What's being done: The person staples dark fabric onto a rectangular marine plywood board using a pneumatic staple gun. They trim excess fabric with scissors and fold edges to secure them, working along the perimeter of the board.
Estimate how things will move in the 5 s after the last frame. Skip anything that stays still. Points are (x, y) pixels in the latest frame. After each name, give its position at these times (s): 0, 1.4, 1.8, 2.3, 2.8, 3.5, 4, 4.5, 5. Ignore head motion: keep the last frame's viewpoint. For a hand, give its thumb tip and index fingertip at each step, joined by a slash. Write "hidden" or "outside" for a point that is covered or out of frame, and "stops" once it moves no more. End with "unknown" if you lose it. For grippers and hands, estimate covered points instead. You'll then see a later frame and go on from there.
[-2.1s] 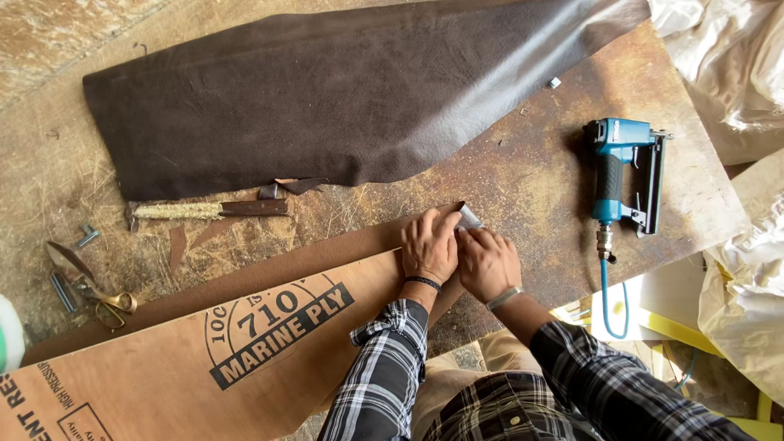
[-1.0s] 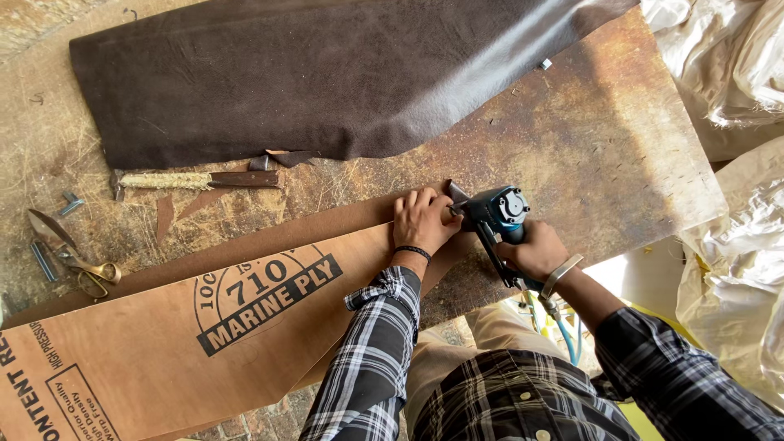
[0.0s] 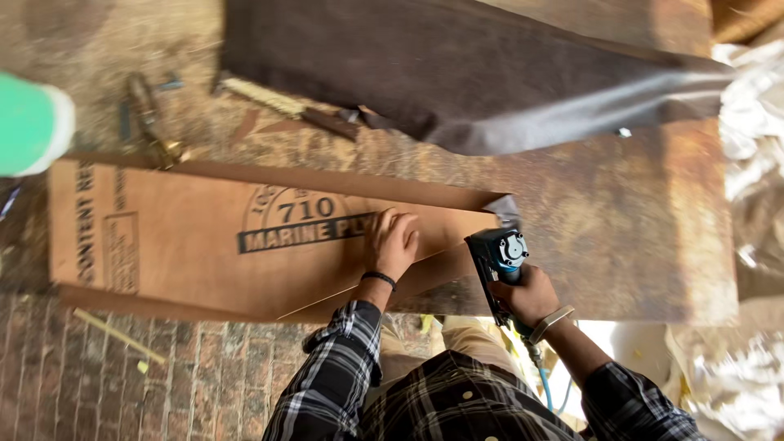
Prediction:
blue pneumatic staple gun: (502, 260) (240, 248) (244, 254) (250, 271) stops
marine plywood board: (239, 239) (256, 234) (306, 239) (335, 256) (326, 249) (312, 246) (304, 258) (290, 238) (307, 229)
dark leather fabric with brown backing: (294, 179) (273, 166) (297, 167) (323, 183) (326, 184) (342, 179) (307, 181) (286, 166) (292, 156)
left hand: (415, 231)/(411, 216) (160, 256)/(162, 264) (195, 242)/(191, 234) (215, 224)/(217, 222) (219, 218)/(210, 209) (223, 215)/(228, 219) (215, 216)/(220, 222) (202, 214)/(202, 216) (208, 215)/(205, 213)
right hand: (492, 283)/(502, 285) (253, 275)/(276, 267) (269, 273)/(265, 242) (246, 332)/(272, 350) (262, 339)/(260, 347) (190, 293)/(214, 287) (194, 249)/(202, 219) (191, 240)/(195, 209) (220, 239)/(229, 227)

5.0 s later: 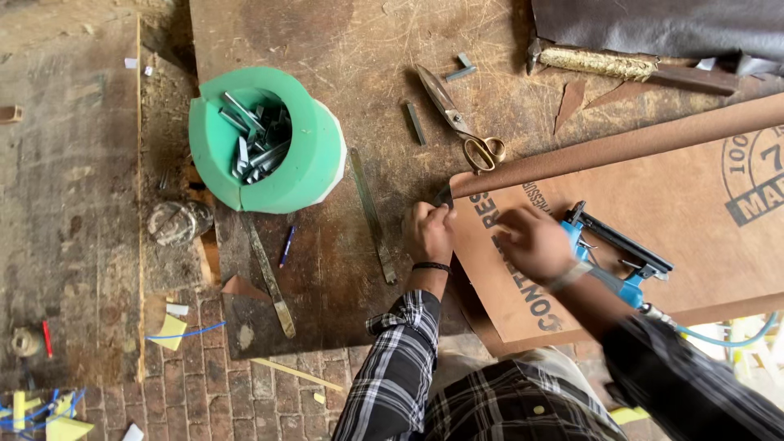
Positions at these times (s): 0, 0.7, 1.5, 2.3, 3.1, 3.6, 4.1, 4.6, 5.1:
blue pneumatic staple gun: (600, 260) (435, 193) (429, 196) (621, 267) (621, 267) (621, 267) (621, 267) (563, 292) (485, 354)
marine plywood board: (686, 227) (612, 240) (595, 244) (709, 220) (716, 243) (712, 257) (725, 235) (698, 197) (698, 197)
dark leather fabric with brown backing: (662, 135) (670, 134) (652, 122) (640, 146) (632, 162) (634, 180) (634, 157) (657, 146) (654, 147)
left hand: (451, 207)/(445, 205) (451, 208)/(435, 190) (458, 222)/(454, 209) (476, 307)/(474, 305) (478, 332)/(486, 329) (467, 286)/(488, 273) (495, 313)/(500, 296) (509, 303)/(500, 283) (518, 296)/(508, 282)
right hand: (501, 239)/(500, 222) (452, 203)/(462, 202) (455, 206)/(469, 203) (511, 335)/(503, 315) (475, 323)/(492, 324) (478, 356)/(499, 357) (569, 290)/(576, 260) (579, 299)/(576, 274) (531, 342)/(541, 338)

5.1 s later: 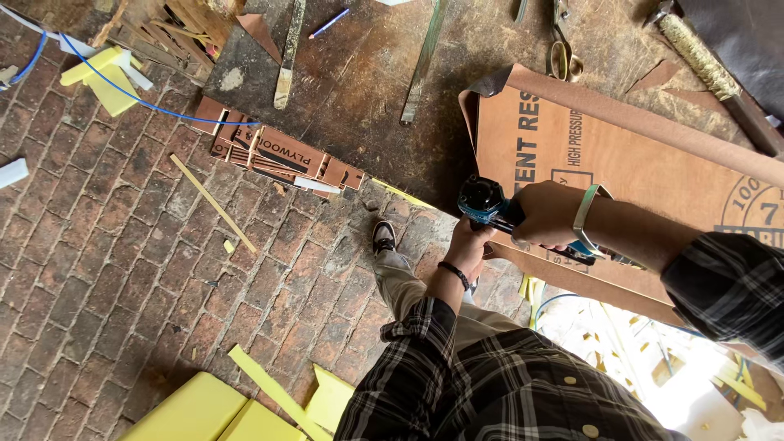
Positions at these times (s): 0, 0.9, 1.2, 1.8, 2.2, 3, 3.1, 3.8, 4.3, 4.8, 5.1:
blue pneumatic staple gun: (496, 208) (644, 198) (633, 173) (633, 173) (633, 173) (506, 99) (503, 94) (613, 202) (607, 177) (586, 134) (592, 136)
marine plywood board: (686, 196) (697, 223) (683, 202) (680, 190) (693, 206) (686, 223) (682, 219) (704, 213) (722, 192) (756, 197) (750, 188)
dark leather fabric with brown backing: (680, 137) (704, 148) (683, 127) (667, 132) (703, 147) (698, 150) (692, 146) (702, 123) (700, 117) (686, 115) (680, 111)
left hand: (495, 227)/(492, 212) (435, 148)/(422, 137) (452, 136)/(443, 142) (470, 136)/(458, 146) (471, 140)/(459, 145) (475, 139)/(455, 154) (477, 137)/(457, 152) (498, 99)/(525, 96) (499, 103)/(535, 103) (554, 113)/(557, 101) (559, 113)/(565, 99)
right hand: (518, 238)/(528, 239) (558, 200)/(562, 177) (482, 124)/(474, 89) (481, 142)/(474, 142) (570, 248)/(633, 208) (492, 150)/(501, 155) (492, 148)/(501, 154) (576, 242)/(590, 238) (602, 221)/(616, 218) (593, 184)/(609, 155) (601, 187)/(613, 158)

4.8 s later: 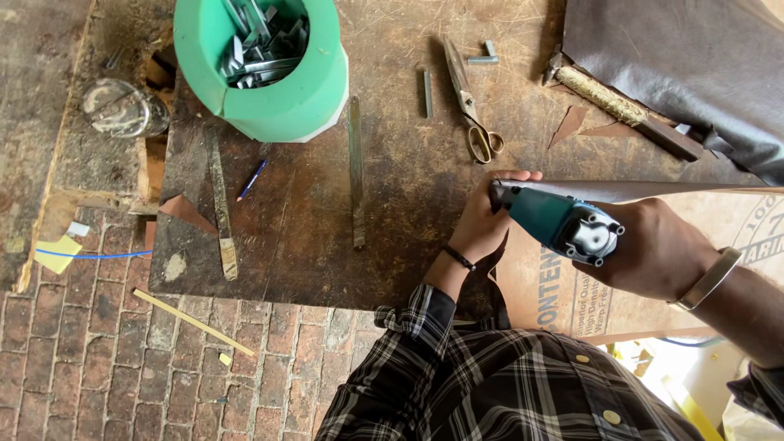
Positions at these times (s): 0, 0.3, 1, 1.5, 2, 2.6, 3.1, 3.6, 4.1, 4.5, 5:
blue pneumatic staple gun: (566, 224) (570, 220) (602, 226) (548, 217) (453, 179) (421, 179) (418, 201) (482, 228) (457, 186) (433, 183) (447, 194)
marine plywood board: (723, 233) (710, 224) (680, 197) (658, 205) (587, 259) (568, 249) (573, 266) (623, 213) (590, 257) (583, 256) (590, 242)
dark leather fabric with brown backing: (649, 189) (643, 186) (621, 144) (619, 154) (419, 204) (422, 243) (592, 172) (608, 151) (429, 214) (426, 217) (596, 141)
left hand: (527, 196)/(526, 180) (532, 196)/(533, 177) (454, 131)/(468, 104) (417, 215)/(421, 184) (431, 205)/(411, 172) (433, 207)/(408, 169) (432, 217)/(413, 172) (431, 212)/(442, 210) (439, 214)/(418, 186) (442, 217)/(420, 183) (400, 211)/(420, 190)
right hand: (581, 256)/(586, 224) (588, 255)/(590, 224) (590, 268)/(593, 245) (561, 252)/(574, 243) (482, 212)/(493, 206) (454, 205)/(464, 200) (455, 223)/(465, 223) (499, 259)/(516, 252) (471, 204)/(484, 204) (452, 201)/(471, 200) (462, 220)/(486, 221)

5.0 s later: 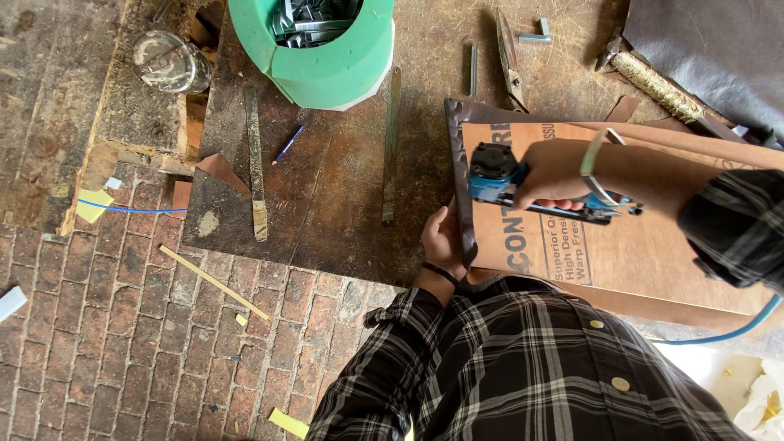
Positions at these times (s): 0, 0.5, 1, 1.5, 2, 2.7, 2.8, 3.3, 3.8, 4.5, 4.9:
blue pneumatic staple gun: (508, 181) (518, 192) (482, 184) (483, 203) (585, 205) (678, 295) (697, 296) (771, 277) (775, 281) (775, 281) (781, 278)
marine plywood board: (649, 239) (640, 250) (622, 242) (650, 157) (672, 195) (586, 221) (572, 210) (627, 210) (652, 206) (637, 189) (633, 194)
dark leather fabric with brown backing: (662, 135) (658, 137) (648, 137) (664, 122) (687, 111) (653, 153) (641, 143) (688, 142) (720, 139) (703, 136) (694, 133)
left hand: (448, 203)/(467, 183) (475, 213)/(466, 189) (487, 215)/(472, 181) (440, 188)/(469, 181) (465, 191)/(449, 176) (425, 195)/(408, 203) (422, 194)/(399, 189) (669, 240)/(672, 215) (680, 236)/(684, 206) (674, 261)/(681, 197) (662, 259)/(684, 199)
right hand: (519, 210)/(544, 211) (526, 216)/(545, 218) (499, 211)/(524, 210) (507, 230)/(528, 229) (581, 239)/(591, 207) (670, 312)/(689, 297) (696, 316)/(720, 299) (753, 286)/(770, 271) (646, 287)/(633, 301) (645, 272)/(636, 274) (738, 275)/outside

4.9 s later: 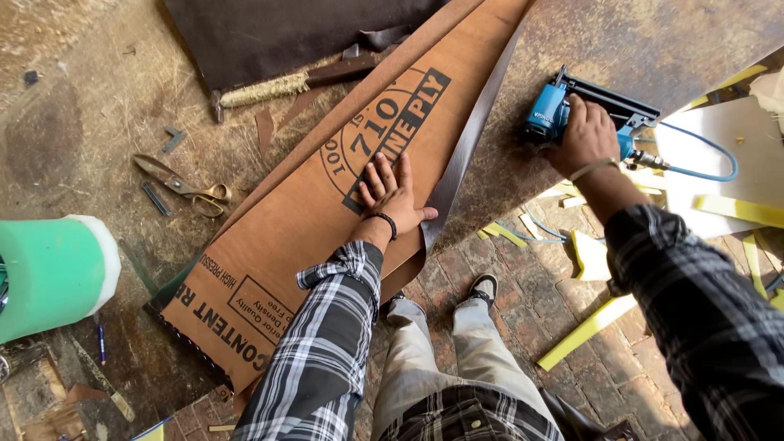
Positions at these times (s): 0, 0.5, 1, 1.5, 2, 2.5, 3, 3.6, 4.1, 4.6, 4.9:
blue pneumatic staple gun: (578, 116) (532, 160) (470, 221) (504, 214) (575, 157) (649, 85) (689, 30) (689, 30) (689, 30) (674, 27) (614, 101)
marine plywood board: (337, 208) (334, 217) (337, 215) (335, 214) (326, 204) (330, 190) (310, 248) (308, 248) (309, 240) (295, 252) (294, 257)
dark leather fabric with brown backing: (331, 119) (329, 135) (325, 136) (326, 134) (322, 129) (321, 133) (324, 169) (327, 163) (330, 161) (319, 168) (316, 175)
left hand: (434, 216)/(400, 154) (429, 217)/(402, 156) (424, 216)/(405, 155) (420, 217)/(404, 158) (405, 182)/(392, 154) (490, 61)/(471, 21) (498, 139)/(480, 119) (535, 126)/(502, 112) (535, 129)/(519, 106) (526, 109)/(512, 114) (526, 106)/(512, 112)
right hand: (539, 150)/(565, 99) (528, 190)/(540, 155) (479, 244)/(502, 241) (500, 240)/(518, 233) (572, 190)/(592, 146) (625, 128)/(644, 82) (580, 111)/(554, 127) (540, 147)/(548, 164) (518, 116)/(525, 131) (637, 95)/(673, 17) (608, 135)/(633, 131)

